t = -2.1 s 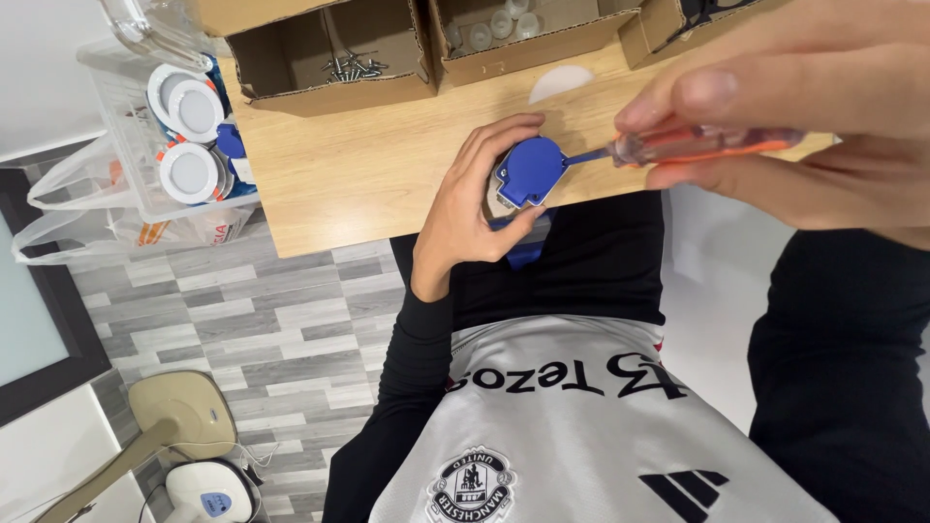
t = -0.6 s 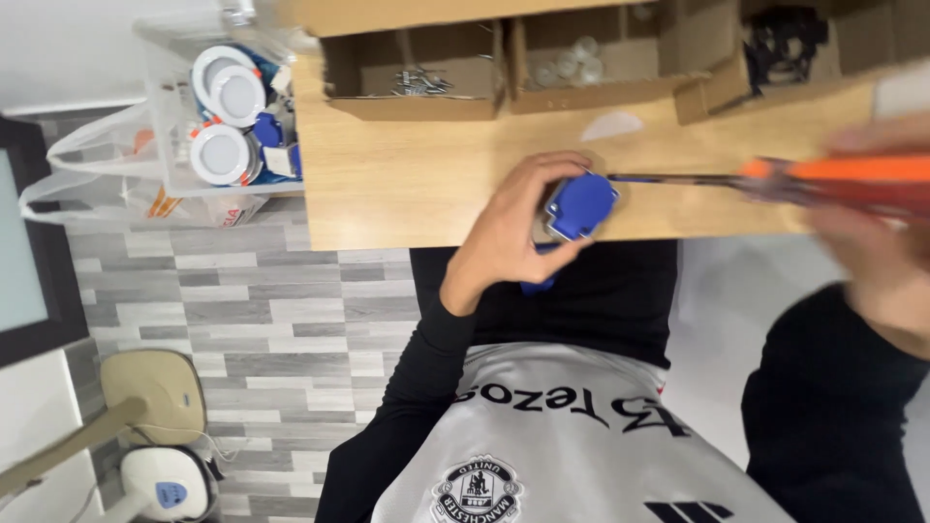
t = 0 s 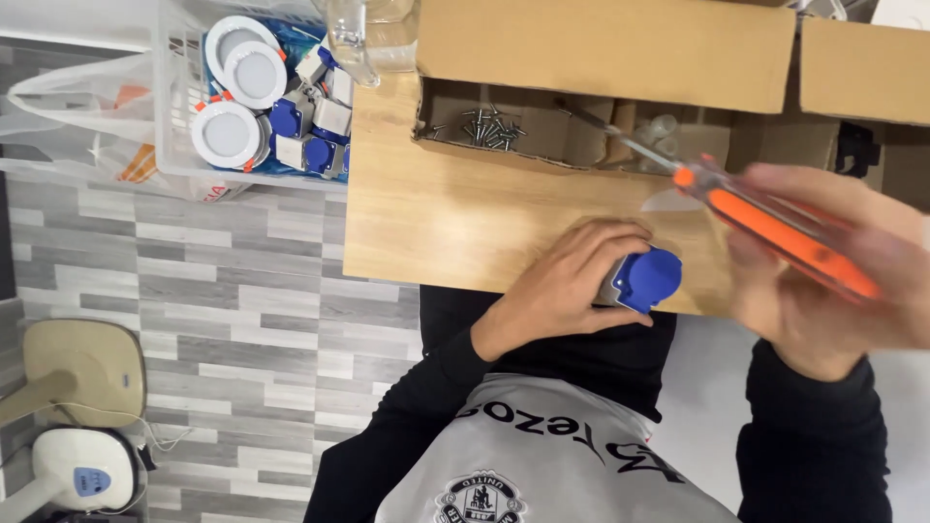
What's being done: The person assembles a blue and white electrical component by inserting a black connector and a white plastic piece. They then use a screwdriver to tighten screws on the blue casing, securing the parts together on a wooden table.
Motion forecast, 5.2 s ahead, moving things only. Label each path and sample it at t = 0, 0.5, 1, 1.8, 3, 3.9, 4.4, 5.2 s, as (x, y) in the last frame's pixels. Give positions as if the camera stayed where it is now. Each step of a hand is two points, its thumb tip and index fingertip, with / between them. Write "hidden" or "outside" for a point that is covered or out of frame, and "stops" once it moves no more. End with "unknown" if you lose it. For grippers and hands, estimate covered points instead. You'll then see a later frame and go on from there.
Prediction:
blue and white electrical socket: (642, 280) (630, 263) (628, 266) (628, 266) (628, 266) (616, 273) (615, 289) (615, 287)
orange-handled screwdriver: (697, 180) (632, 136) (783, 256) (766, 408) (745, 380) (831, 318) (821, 323) (793, 308)
small metal screw: hidden hidden (564, 159) (593, 354) (576, 360) (640, 300) (671, 316) (662, 303)
left hand: (653, 329)/(647, 246) (649, 309)/(623, 233) (555, 281)/(551, 243) (589, 357)/(593, 351) (571, 373)/(574, 365) (616, 315)/(643, 277) (633, 316)/(638, 284) (635, 315)/(640, 283)
right hand: (731, 208)/(766, 163) (653, 158)/(686, 144) (860, 298)/outside (841, 445)/(905, 461) (817, 406)/(872, 404) outside/(878, 318) (916, 343)/(894, 280) (732, 288)/(827, 298)

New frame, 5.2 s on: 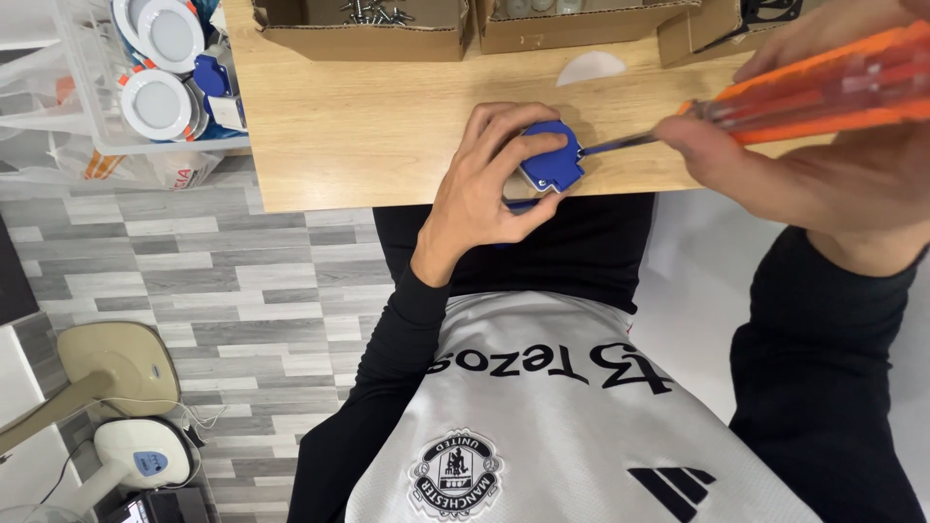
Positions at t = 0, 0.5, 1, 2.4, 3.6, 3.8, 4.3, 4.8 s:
orange-handled screwdriver: (719, 121) (696, 141) (700, 136) (715, 131) (703, 152) (696, 143) (712, 147) (698, 146)
small metal screw: (578, 153) (588, 153) (587, 156) (624, 163) (615, 162) (603, 161) (620, 161) (605, 160)
right hand: (649, 114)/(756, 97) (743, 147)/(727, 69) (606, 150)/(787, 23) (726, 152)/(776, 19) (688, 186)/(740, 106) (618, 153)/(730, 76) (756, 151)/(779, 40) (615, 147)/(724, 107)

